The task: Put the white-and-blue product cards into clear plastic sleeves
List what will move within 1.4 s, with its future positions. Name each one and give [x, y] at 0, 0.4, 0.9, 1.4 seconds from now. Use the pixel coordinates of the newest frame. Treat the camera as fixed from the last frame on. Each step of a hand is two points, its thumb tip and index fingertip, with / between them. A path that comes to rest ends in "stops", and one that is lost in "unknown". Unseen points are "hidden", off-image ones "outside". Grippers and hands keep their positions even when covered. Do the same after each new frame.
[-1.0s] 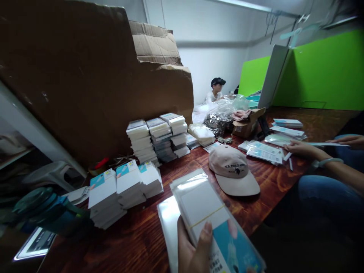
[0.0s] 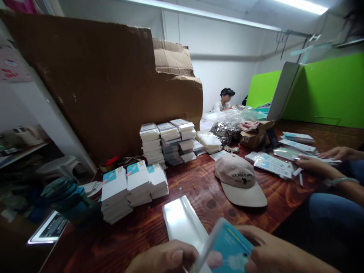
bundle of white-and-blue product cards: [223, 252] [224, 253] [223, 207] [227, 193]
bunch of clear plastic sleeves: hidden hidden [244, 261] [258, 236]
yellow rubber band: [210, 254] outside [224, 208] [229, 194]
left hand: [183, 248]/[200, 263] outside/[217, 247] [216, 212]/[203, 195] [225, 198]/[212, 189]
right hand: [250, 270]/[222, 250] [226, 226]/[221, 225] [259, 231]/[227, 223] [258, 229]/[240, 210]

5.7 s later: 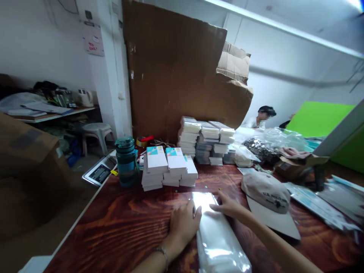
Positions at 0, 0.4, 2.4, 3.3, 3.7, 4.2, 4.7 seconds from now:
bundle of white-and-blue product cards: [176, 161] [176, 161] hidden [222, 199] [226, 194] [227, 197] [210, 197]
bunch of clear plastic sleeves: [217, 235] [219, 237] [228, 252] stops
left hand: [198, 208]/[195, 214] [199, 216]/[194, 212] unknown
right hand: [211, 203]/[210, 197] [206, 194]/[206, 191] unknown

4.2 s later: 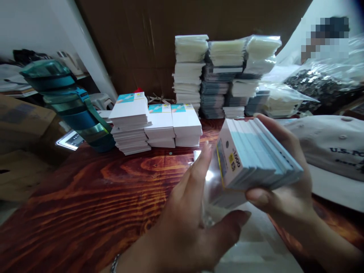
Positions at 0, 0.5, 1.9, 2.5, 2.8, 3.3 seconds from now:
bundle of white-and-blue product cards: [256, 158] [218, 159] [250, 162] [249, 162] [247, 168] [247, 164]
left hand: [238, 219]/[214, 148] [228, 216]/[225, 165] [232, 204]/[223, 165] [232, 204]/[224, 165] [235, 203]/[222, 165] [237, 203]/[223, 166]
right hand: [253, 195]/[259, 118] [207, 196]/[230, 127] unknown

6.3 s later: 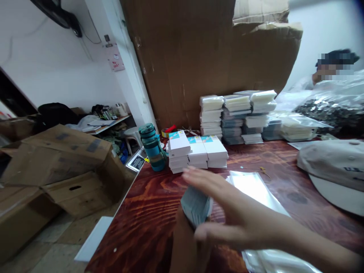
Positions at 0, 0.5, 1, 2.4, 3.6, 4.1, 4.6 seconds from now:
bundle of white-and-blue product cards: [196, 205] [201, 203] [200, 201] [202, 210] hidden [205, 201] [224, 253]
left hand: [203, 213]/[194, 198] [215, 221]/[173, 198] [213, 214]/[174, 198] [206, 207]/[192, 197] unknown
right hand: [197, 231]/[185, 174] [220, 180]/[200, 171] [217, 180]/[196, 182] [210, 165]/[198, 171] unknown

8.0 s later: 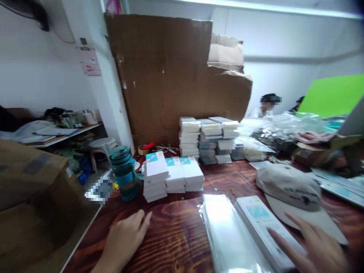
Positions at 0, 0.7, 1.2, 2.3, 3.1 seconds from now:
single white-and-blue product card: hidden [278, 219] [279, 221] [234, 203] [213, 198]
single clear plastic sleeve: hidden [230, 235] [229, 235] [188, 203] [194, 202]
left hand: [148, 214]/[145, 226] [213, 223]/[207, 234] [212, 220]/[212, 226] [205, 206]/[205, 202] [213, 209]/[215, 213]
right hand: [274, 229]/[274, 218] [291, 225]/[290, 213] [292, 223]/[292, 219] [238, 187]/[234, 191] [235, 199]/[237, 211]

